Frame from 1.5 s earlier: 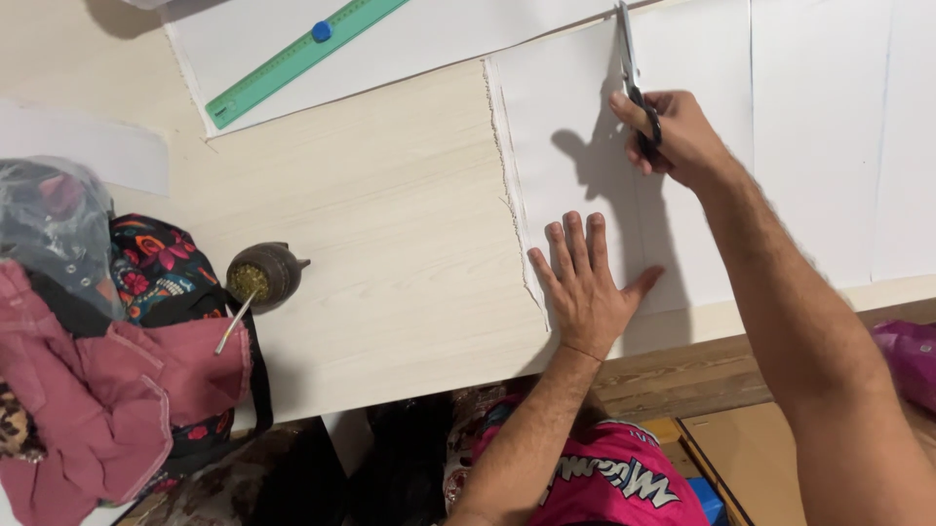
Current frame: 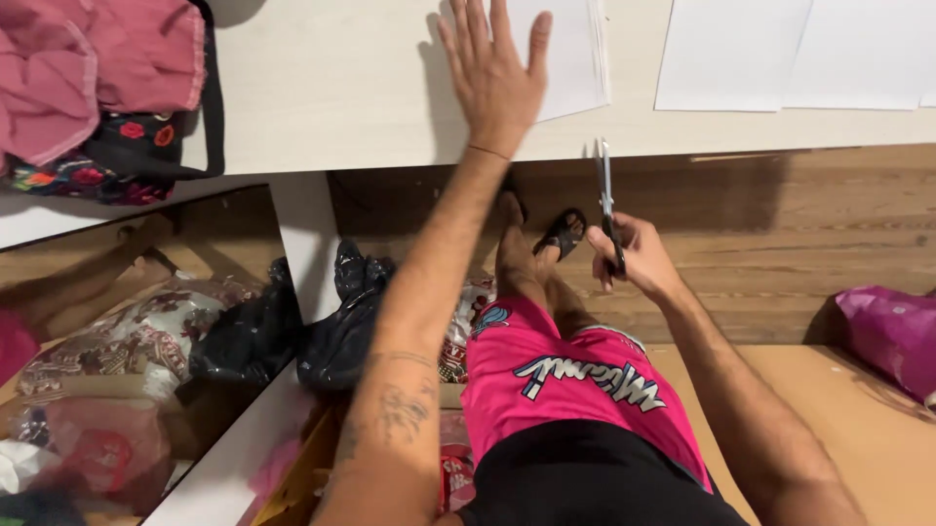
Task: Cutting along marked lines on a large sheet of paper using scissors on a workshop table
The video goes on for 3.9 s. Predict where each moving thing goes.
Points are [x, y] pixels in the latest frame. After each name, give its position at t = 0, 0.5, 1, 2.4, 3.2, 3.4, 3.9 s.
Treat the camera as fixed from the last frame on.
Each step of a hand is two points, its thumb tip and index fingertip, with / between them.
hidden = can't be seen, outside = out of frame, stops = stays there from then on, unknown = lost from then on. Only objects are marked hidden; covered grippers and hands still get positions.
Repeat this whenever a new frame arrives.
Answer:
black-handled scissors: [607, 212] [600, 178] [596, 171] [593, 158] stops
white sheet piece with frayed edge: [538, 51] [548, 65] [550, 70] [546, 59] [539, 55] stops
left hand: [543, 26]/outside [575, 41]/outside [578, 44]/outside [580, 42]/outside [579, 122]/[587, 108] stops
right hand: [586, 231]/[603, 245] [575, 199]/[599, 212] [568, 194]/[592, 207] [566, 182]/[591, 201] [564, 181]/[589, 200] [562, 181]/[582, 199] [560, 175]/[584, 197]

